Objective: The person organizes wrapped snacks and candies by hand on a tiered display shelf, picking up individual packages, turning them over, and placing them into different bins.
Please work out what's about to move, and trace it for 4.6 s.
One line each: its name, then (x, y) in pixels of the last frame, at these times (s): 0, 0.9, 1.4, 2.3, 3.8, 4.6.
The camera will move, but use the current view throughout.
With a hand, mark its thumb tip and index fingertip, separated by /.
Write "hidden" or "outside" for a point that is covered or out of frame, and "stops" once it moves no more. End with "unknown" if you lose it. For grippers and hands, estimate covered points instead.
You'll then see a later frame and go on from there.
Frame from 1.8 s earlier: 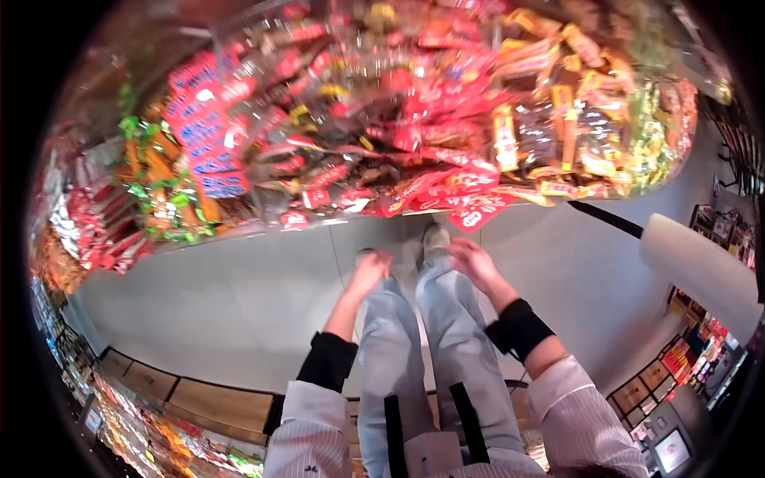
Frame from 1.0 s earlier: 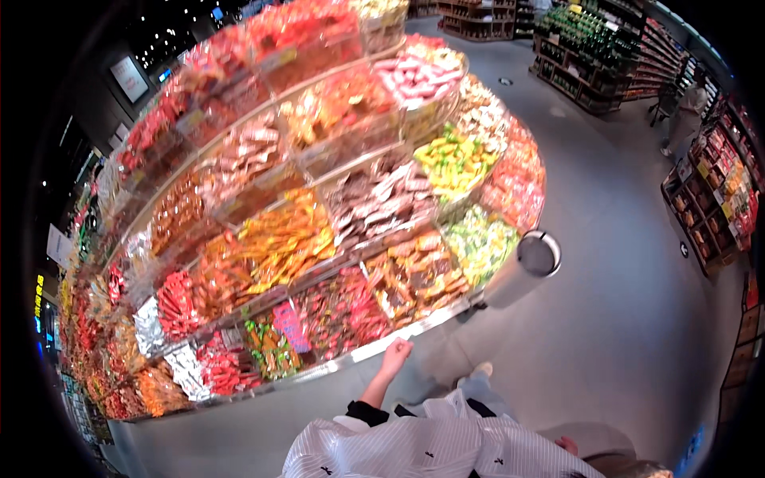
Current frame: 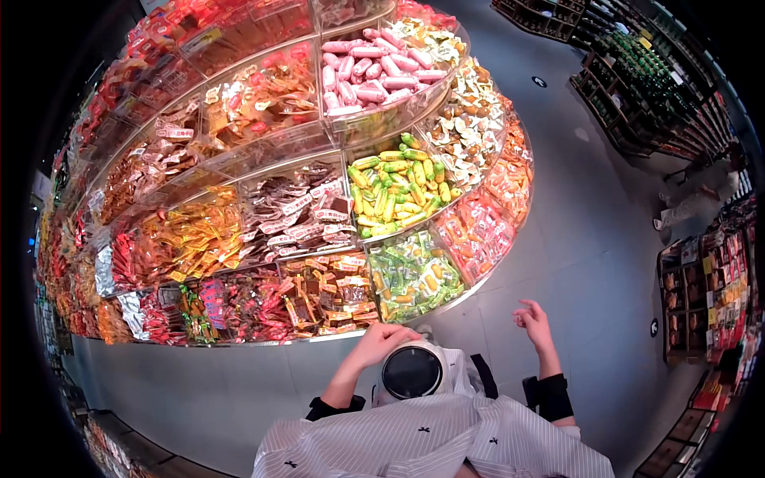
yellow-green corn sausage: hidden (416, 195) (523, 186) (556, 152) (499, 182) (507, 167)
left hand: (408, 334)/(417, 337) (445, 416)/(466, 413) (507, 237)/(488, 219) (549, 173)/(533, 145) (479, 206)/(473, 179) (482, 208)/(462, 187)
right hand: (522, 311)/(518, 305) (414, 208)/(409, 188) (528, 190)/(510, 176) (564, 170)/(553, 134) (519, 168)/(504, 170) (541, 154)/(531, 128)

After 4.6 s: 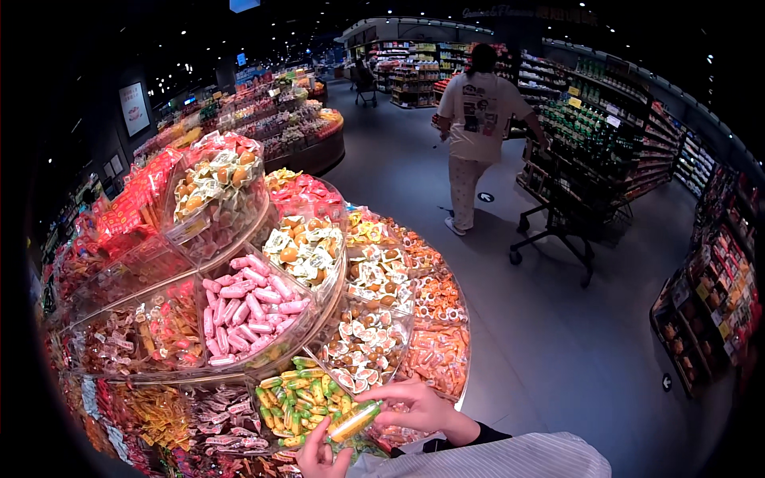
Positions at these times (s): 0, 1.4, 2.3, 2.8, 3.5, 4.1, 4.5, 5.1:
yellow-green corn sausage: (355, 422) (376, 425) (375, 424) (371, 417) (427, 387) (409, 393) (408, 387) (335, 407)
left hand: (347, 450)/(328, 431) (372, 447)/(346, 422) (370, 442)/(348, 420) (365, 437)/(338, 408) outside outside outside outside
right hand: (377, 418)/(360, 394) (401, 431)/(387, 398) (401, 430)/(384, 397) (397, 418)/(382, 386) (435, 371)/(426, 365) (413, 378)/(406, 373) (415, 378)/(408, 370) (348, 406)/(341, 398)

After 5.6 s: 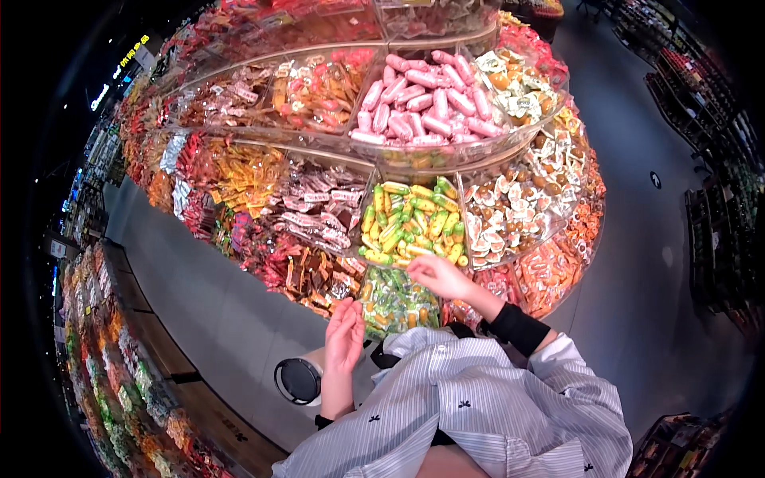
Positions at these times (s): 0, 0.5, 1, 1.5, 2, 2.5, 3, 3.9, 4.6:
pair of yellow-green corn sausages: hidden hidden hidden hidden hidden hidden hidden (407, 235) (493, 232)
left hand: (351, 313)/(348, 299) (412, 274)/(420, 261) (386, 293)/(392, 276) (370, 306)/(370, 290) (377, 310)/(378, 297) (374, 303)/(375, 287) (375, 306)/(373, 290) (395, 241)/(380, 214) (397, 240)/(392, 218)
right hand: (413, 276)/(411, 272) (428, 271)/(412, 267) (478, 209)/(476, 203) (523, 121)/(517, 119) (529, 118)/(521, 116) (445, 202)/(438, 197) (384, 211)/(388, 184) (407, 246)/(399, 228) (488, 239)/(493, 221)

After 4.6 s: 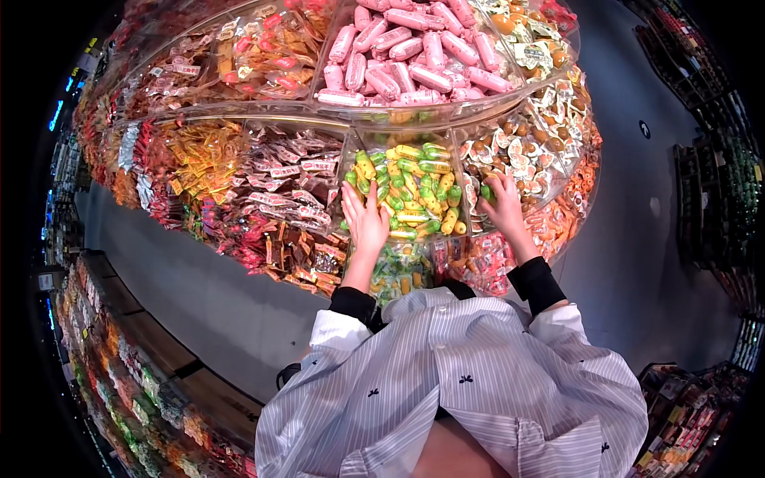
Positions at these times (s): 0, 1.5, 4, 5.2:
left hand: (381, 207)/(373, 183) (388, 191)/(379, 164) (375, 171)/(364, 165) (380, 164)/(376, 167)
right hand: (484, 200)/(489, 181) (555, 274)/(560, 263) (556, 272)/(551, 270) (566, 282)/(562, 280)

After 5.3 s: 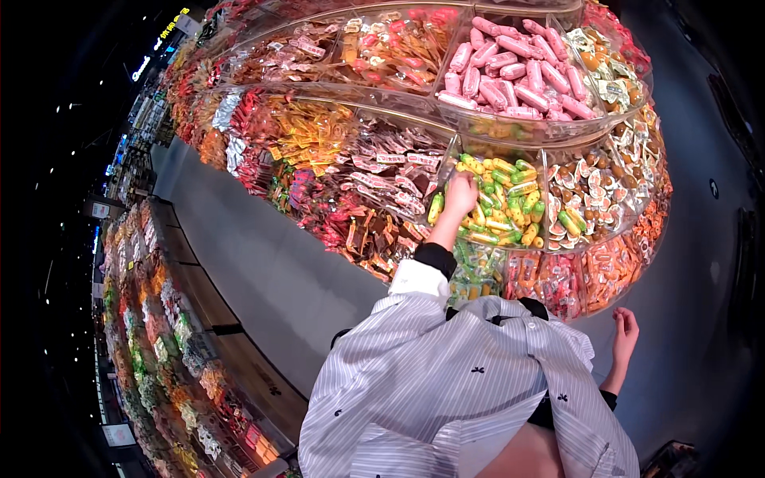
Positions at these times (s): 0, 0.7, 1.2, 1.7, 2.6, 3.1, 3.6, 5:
dark brown dried tofu packet: hidden (412, 173) (442, 146) (543, 241) (557, 304) (547, 301) (546, 276) (565, 289)
left hand: (472, 177)/(470, 177) (432, 189)/(424, 179) (445, 172)/(430, 176) (526, 276)/(507, 265) (522, 261)/(521, 265) (514, 259)/(516, 263) (535, 275)/(527, 235) (563, 300)/(562, 251)
right hand: (620, 316)/(617, 313) (606, 285)/(604, 283) (587, 225)/(582, 217) (579, 213)/(572, 193) (609, 304)/(608, 300) (578, 294)/(552, 233) (550, 277)/(569, 230) (601, 295)/(612, 263)

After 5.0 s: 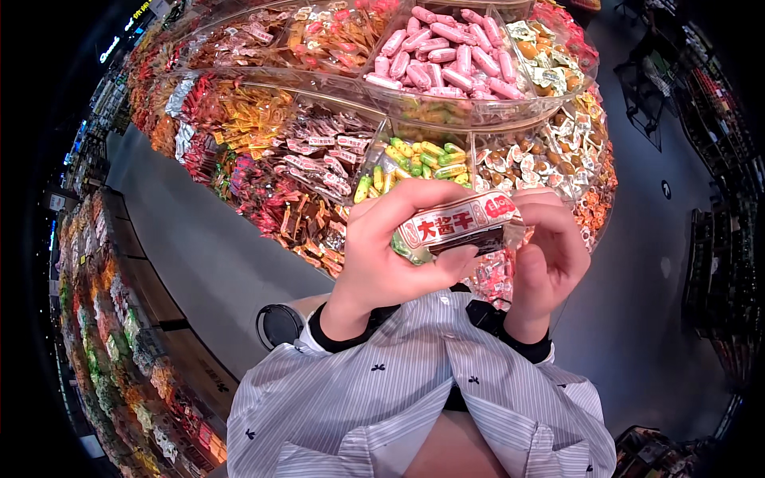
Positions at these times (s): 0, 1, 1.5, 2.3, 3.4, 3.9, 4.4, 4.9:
dark brown dried tofu packet: (466, 233) (493, 233) (505, 184) (492, 185) (445, 180) (425, 194) (402, 158) (327, 124)
left hand: (466, 247)/(456, 191) (460, 212)/(466, 157) (474, 195)/(470, 206) (466, 195)/(461, 199) (429, 189)/(422, 143) (404, 175)/(410, 186) (390, 163)/(393, 149) (322, 134)/(331, 121)
right hand: (510, 242)/(521, 208) (524, 206)/(537, 183) (546, 156)/(554, 136) (527, 164)/(537, 143) (450, 185)/(446, 175) (433, 208)/(428, 195) (450, 206)/(449, 178) (519, 212)/(520, 197)

